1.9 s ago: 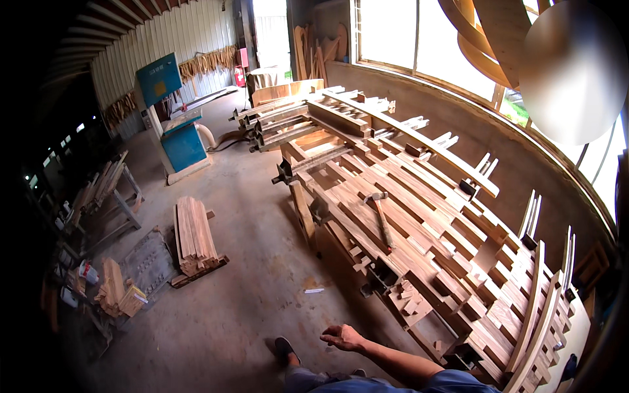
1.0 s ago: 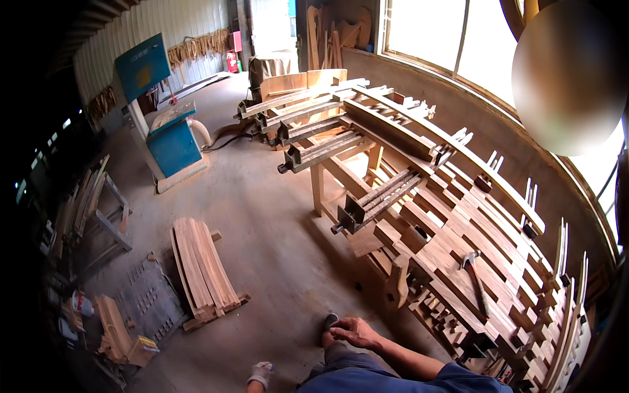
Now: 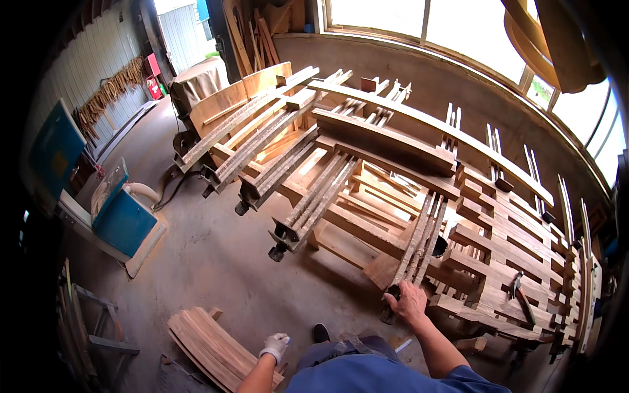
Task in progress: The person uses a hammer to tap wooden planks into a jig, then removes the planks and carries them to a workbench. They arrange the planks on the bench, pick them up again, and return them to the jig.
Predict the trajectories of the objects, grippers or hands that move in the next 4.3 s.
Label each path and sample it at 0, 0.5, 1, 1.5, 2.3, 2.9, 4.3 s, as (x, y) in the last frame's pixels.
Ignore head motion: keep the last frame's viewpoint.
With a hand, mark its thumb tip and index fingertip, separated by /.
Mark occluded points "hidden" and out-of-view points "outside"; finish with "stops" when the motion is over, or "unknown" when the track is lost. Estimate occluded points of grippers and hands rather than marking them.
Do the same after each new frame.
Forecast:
wooden plank with end block: (383, 137) (383, 137) (383, 137) (388, 142) (395, 169) (427, 209) outside
wooden plank with end block: (381, 142) (381, 142) (381, 142) (385, 148) (391, 177) (424, 219) outside
pair of wooden planks: (383, 164) (383, 164) (383, 164) (383, 164) (383, 164) (383, 164) (382, 183)
left hand: (287, 338)/(287, 337) (336, 271)/(335, 264) (373, 173)/(369, 154) (373, 146)/(382, 131) (376, 174)/(383, 162) (434, 219)/(448, 200) (382, 175)/(384, 156)
right hand: (384, 297)/(397, 288) (375, 295)/(390, 294) (377, 283)/(392, 290) (389, 276)/(400, 288) (389, 238)/(398, 244) (459, 222)/(450, 219) outside

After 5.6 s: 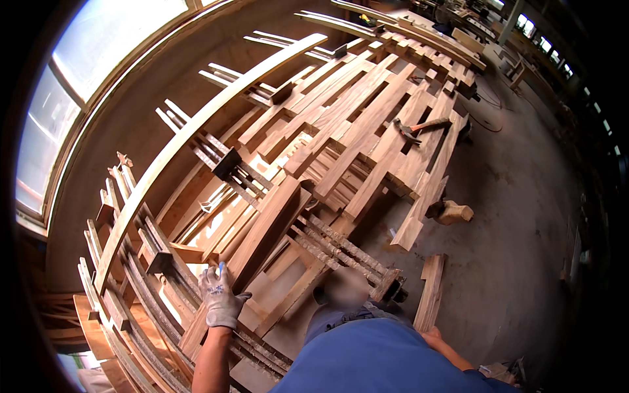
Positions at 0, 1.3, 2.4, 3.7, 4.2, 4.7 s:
wooden plank with end block: (426, 309) (449, 324) (493, 302) (545, 209) (551, 183) (559, 162)
wooden plank with end block: (431, 311) (452, 326) (494, 307) (547, 212) (553, 185) (561, 164)
pair of wooden planks: (251, 255) (411, 267) (510, 207) (546, 141) (547, 130) (550, 117)
left hand: (250, 297)/(220, 262) (401, 346)/(381, 301) (508, 219)/(500, 216) (549, 145)/(544, 145) (551, 133)/(546, 133) (553, 120)/(549, 120)
right hand: (412, 331)/(429, 332) (439, 340)/(447, 342) (485, 313)/(476, 323) (545, 211)/(544, 220) (553, 185)/(553, 194) (560, 162)/(560, 170)

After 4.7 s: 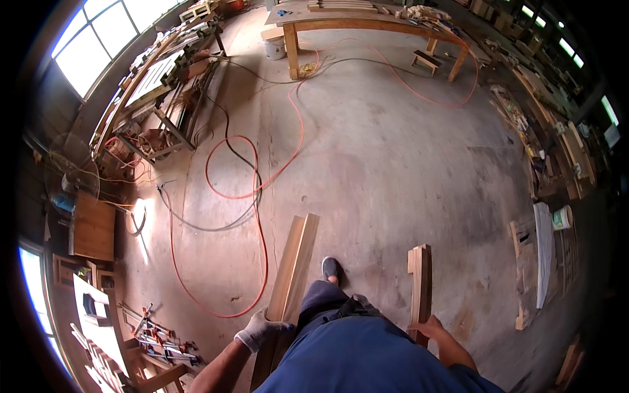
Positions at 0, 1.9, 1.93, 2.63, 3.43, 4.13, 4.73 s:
wooden plank with end block: (417, 300) (379, 62) (378, 58) (358, 21) (345, 15) (340, 17) (339, 17)
wooden plank with end block: (426, 300) (383, 59) (382, 55) (360, 17) (346, 16) stops
pair of wooden planks: (286, 300) (316, 39) (315, 38) (286, 18) (292, 12) stops
left hand: (291, 327)/(285, 312) (325, 32)/(316, 38) (325, 31)/(315, 36) (295, 12)/(284, 13) (300, 10)/(295, 7) (334, 18)/(327, 13) (330, 14)/(329, 15)
right hand: (408, 331)/(423, 322) (382, 68)/(393, 73) (381, 64)/(392, 68) (363, 22)/(369, 22) (344, 15)/(341, 15) (369, 20)/(374, 20) (372, 20)/(373, 17)

